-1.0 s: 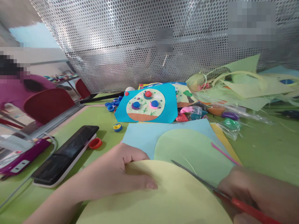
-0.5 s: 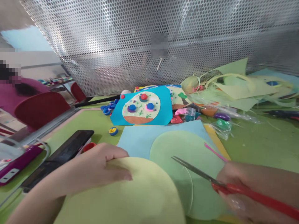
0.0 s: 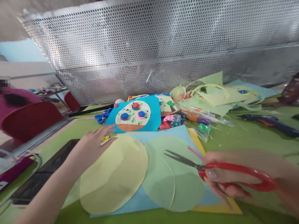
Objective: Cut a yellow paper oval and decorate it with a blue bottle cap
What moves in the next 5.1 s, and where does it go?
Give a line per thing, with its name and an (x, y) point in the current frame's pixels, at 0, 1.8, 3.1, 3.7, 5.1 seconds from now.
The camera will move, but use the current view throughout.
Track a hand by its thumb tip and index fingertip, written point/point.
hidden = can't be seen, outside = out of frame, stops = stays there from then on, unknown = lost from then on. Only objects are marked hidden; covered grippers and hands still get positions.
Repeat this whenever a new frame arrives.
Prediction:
yellow paper oval: (115, 173) (148, 182) (152, 136) (152, 139) (148, 146)
red-handled scissors: (203, 169) (183, 149) (197, 130) (203, 129) (195, 134)
left hand: (126, 137)/(126, 129) (145, 191)/(125, 152) (140, 147)/(135, 130) (122, 137)/(124, 126) (124, 139)/(125, 139)
right hand: (206, 174)/(229, 194) (178, 153)/(187, 155) (186, 135)/(195, 134) (188, 137)/(197, 135) (185, 142)/(191, 139)

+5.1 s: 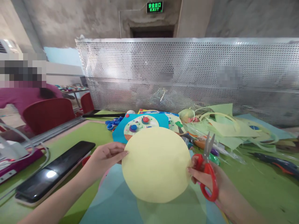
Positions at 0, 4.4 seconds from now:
yellow paper oval: (156, 164) (155, 174)
red-handled scissors: (205, 163) (208, 176)
left hand: (137, 152)/(136, 151) (140, 163)/(147, 158)
right hand: (194, 169)/(200, 167) (192, 190)/(197, 188)

